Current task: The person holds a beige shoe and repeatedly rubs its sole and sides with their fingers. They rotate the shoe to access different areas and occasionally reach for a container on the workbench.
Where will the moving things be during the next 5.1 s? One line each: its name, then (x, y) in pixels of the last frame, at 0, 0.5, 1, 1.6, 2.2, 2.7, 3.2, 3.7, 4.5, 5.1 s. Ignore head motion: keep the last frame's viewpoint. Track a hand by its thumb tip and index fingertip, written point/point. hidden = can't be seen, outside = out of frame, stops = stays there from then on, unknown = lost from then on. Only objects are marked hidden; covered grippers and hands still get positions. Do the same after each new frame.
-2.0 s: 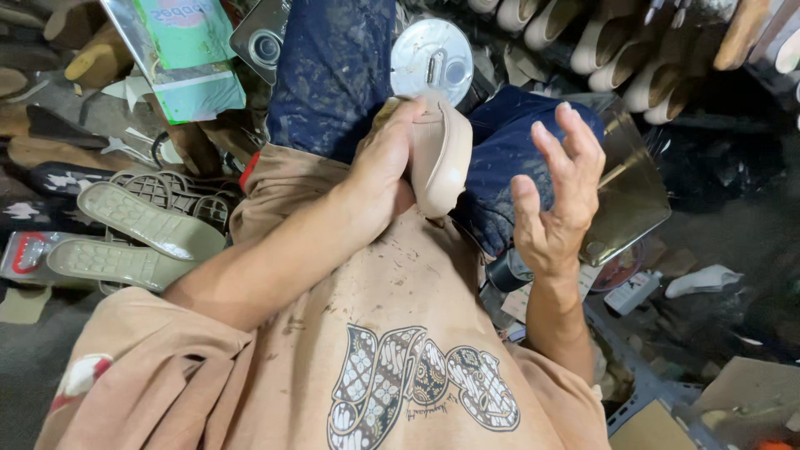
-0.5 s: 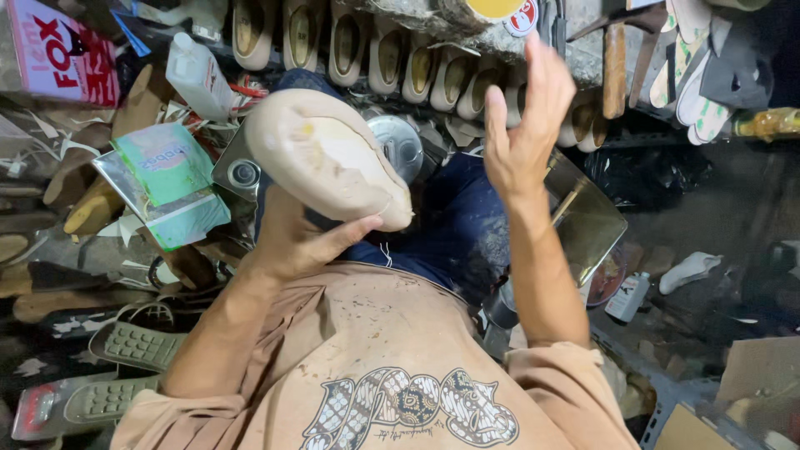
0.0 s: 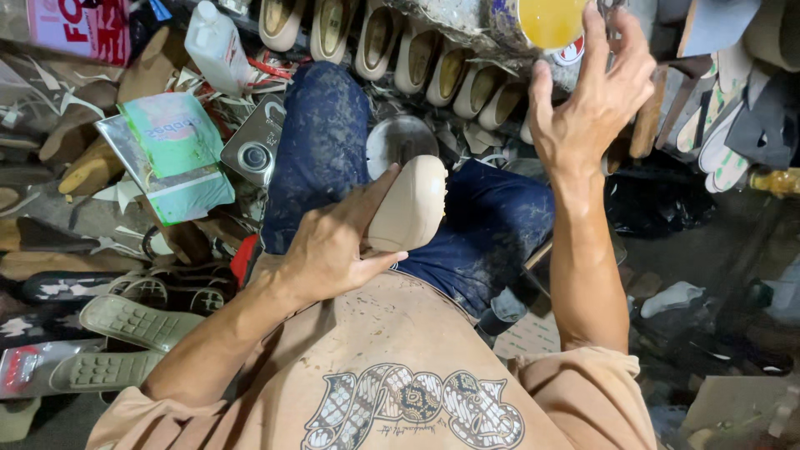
beige shoe on a last: (408, 206) (439, 234) (443, 244) (449, 244) (448, 245) (449, 254) (449, 256) (396, 195) (432, 251) (378, 195)
left hand: (404, 266)/(389, 176) (429, 286)/(428, 201) (433, 305)/(436, 210) (431, 305)/(441, 207) (431, 308)/(440, 209) (431, 308)/(440, 217) (431, 314)/(442, 219) (447, 282)/(422, 212) (401, 213)/(455, 248) (345, 161)/(410, 192)
right hand: (541, 72)/(576, 34) (484, 293)/(504, 242) (497, 290)/(502, 231) (489, 311)/(486, 273) (501, 331)/(481, 282) (532, 339)/(496, 275) (550, 320)/(499, 260) (503, 207)/(502, 173) (524, 147)/(522, 113) (546, 51)/(581, 10)

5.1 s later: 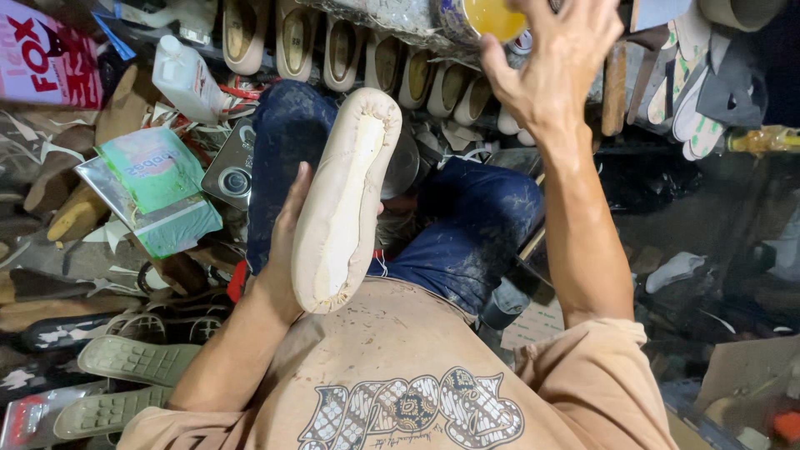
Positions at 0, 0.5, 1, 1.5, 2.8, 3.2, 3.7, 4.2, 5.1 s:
beige shoe on a last: (346, 200) (365, 209) (369, 226) (355, 210) (346, 177) (372, 199) (380, 219) (385, 221) (378, 235)
left hand: (307, 171)/(379, 193) (328, 178)/(397, 196) (334, 197)/(393, 196) (313, 179)/(378, 186) (307, 144)/(379, 161) (337, 166)/(404, 184) (349, 197)/(384, 191) (352, 202)/(406, 204) (342, 215)/(399, 204)
right hand: (490, 37)/outside (498, 175)/(495, 124) (407, 291)/(394, 215) (390, 330)/(359, 271) (495, 84)/(520, 64) (396, 314)/(372, 258) (404, 351)/(368, 305) (403, 379)/(363, 326) (403, 318)/(372, 252)

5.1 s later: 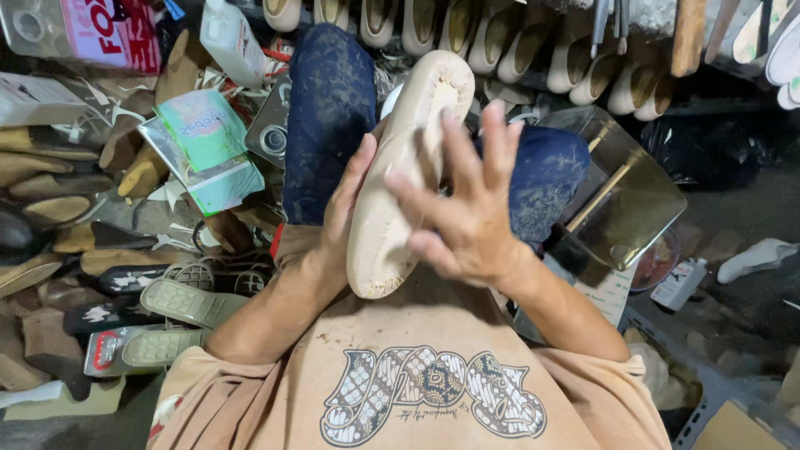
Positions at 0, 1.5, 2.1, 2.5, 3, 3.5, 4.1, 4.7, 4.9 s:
beige shoe on a last: (406, 172) (391, 162) (385, 178) (375, 159) (367, 135) (351, 93) (350, 85) (370, 123) (370, 138)
left hand: (368, 146)/(431, 144) (354, 129)/(405, 113) (344, 144)/(418, 174) (337, 128)/(412, 144) (325, 108)/(401, 123) (304, 69)/(382, 82) (301, 62)/(381, 77) (319, 100)/(398, 110) (311, 118)/(386, 114)
right hand: (427, 250)/(397, 180) (435, 154)/(412, 98) (474, 158)/(455, 82) (419, 245)/(389, 196) (431, 224)/(399, 167) (501, 96)/(526, 25) outside (409, 278)/(398, 232) (411, 297)/(398, 252)

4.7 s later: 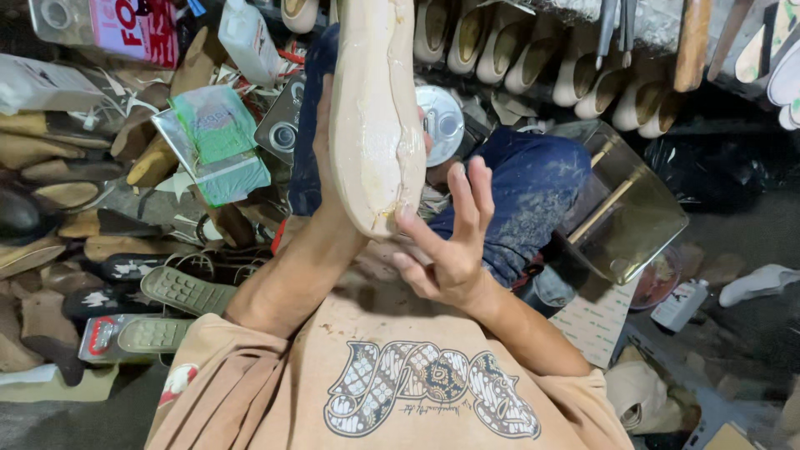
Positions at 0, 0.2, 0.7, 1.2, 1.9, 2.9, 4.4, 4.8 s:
beige shoe on a last: (376, 112) (374, 123) (380, 130) (433, 244) (479, 210) (255, 7) hidden hidden
left hand: (329, 87)/(404, 100) (319, 104)/(392, 104) (326, 120)/(400, 116) (415, 194)/(468, 229) (451, 199)/(472, 208) (201, 10)/(237, 5) unknown
right hand: (407, 265)/(399, 219) (408, 283)/(397, 239) (439, 311)/(425, 282) (520, 190)/(535, 154) (487, 132)/(495, 80) (492, 199)/(510, 167) (477, 199)/(500, 164) (479, 200)/(500, 166)

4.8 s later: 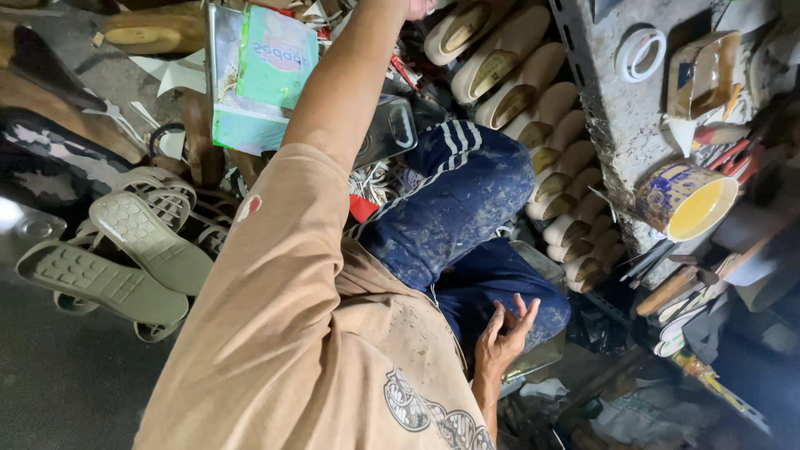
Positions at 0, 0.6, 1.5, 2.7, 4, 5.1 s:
beige shoe on a last: (466, 29) (466, 29) (472, 42) (525, 323) outside (550, 415)
right hand: (503, 319)/(538, 310) (505, 318)/(539, 309) (510, 318)/(547, 312) (676, 264)/(702, 260) outside outside/(551, 423)

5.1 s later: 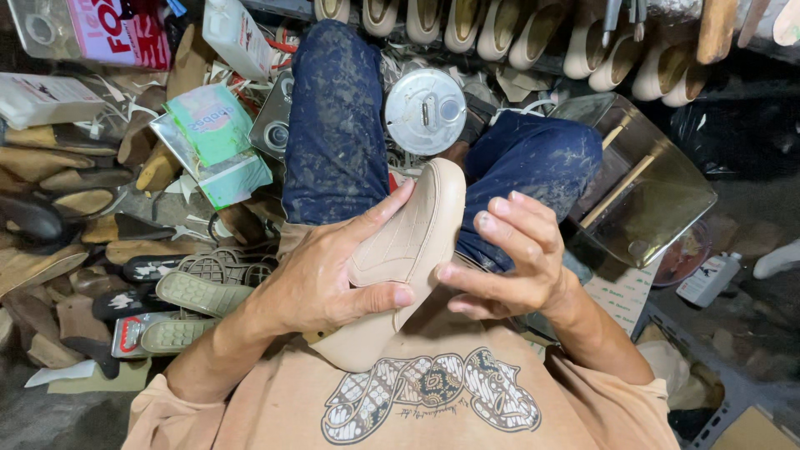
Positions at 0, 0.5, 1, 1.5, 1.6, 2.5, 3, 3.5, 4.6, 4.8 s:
beige shoe on a last: (395, 265) (396, 266) (396, 263) (397, 267) (399, 267) (387, 256) (361, 222) (335, 211) (387, 290) (384, 290)
left hand: (408, 302)/(408, 194) (405, 309)/(405, 196) (403, 317)/(405, 198) (399, 329)/(406, 203) (399, 330)/(405, 204) (394, 283)/(396, 186) (354, 204)/(369, 138) (314, 182)/(337, 121) (380, 273)/(387, 200) (378, 272)/(384, 198)
right hand: (455, 314)/(445, 275) (480, 278)/(463, 225) (476, 301)/(454, 250) (498, 264)/(465, 216) (501, 258)/(470, 202) (457, 275)/(443, 221) (539, 14)/outside outside (439, 327)/(428, 295) (437, 324)/(424, 275)

